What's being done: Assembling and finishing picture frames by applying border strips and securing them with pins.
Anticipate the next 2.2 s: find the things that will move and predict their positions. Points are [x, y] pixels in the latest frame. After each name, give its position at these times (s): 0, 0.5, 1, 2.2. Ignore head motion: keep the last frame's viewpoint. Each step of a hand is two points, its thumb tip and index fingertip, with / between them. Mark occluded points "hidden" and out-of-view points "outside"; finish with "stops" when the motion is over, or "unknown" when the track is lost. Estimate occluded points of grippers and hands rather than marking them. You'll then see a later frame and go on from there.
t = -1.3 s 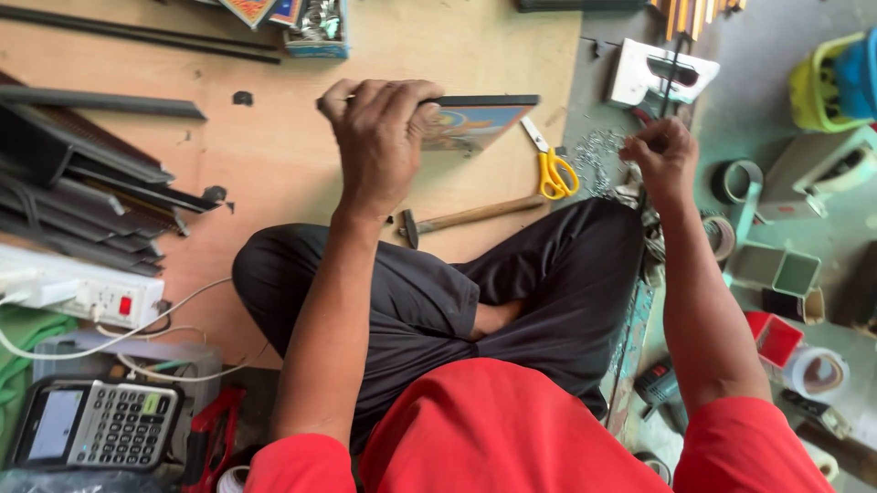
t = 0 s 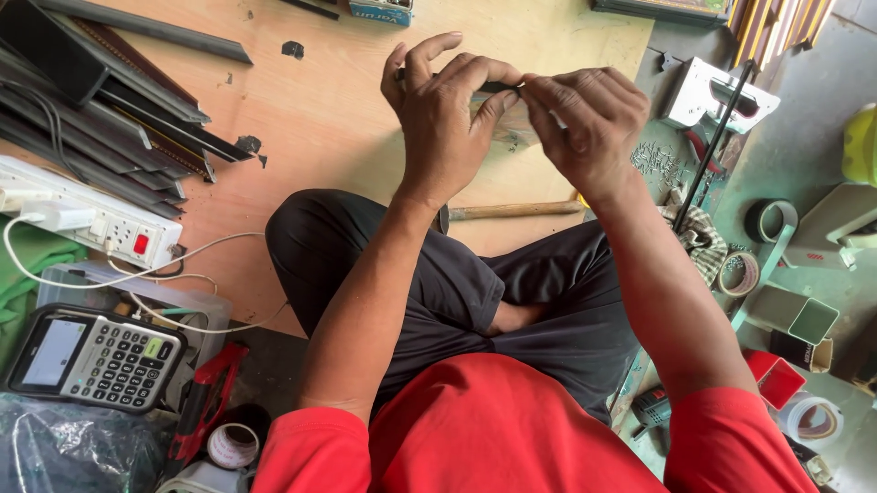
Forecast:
black-edged picture frame: [504, 112] [519, 114] [538, 114] [539, 112]
wooden-handled hammer: [504, 211] [504, 211] [515, 212] [664, 127]
right hand: [523, 90]/[529, 81] [553, 139]/[537, 121] [534, 225]/[524, 204] [657, 189]/[641, 157]

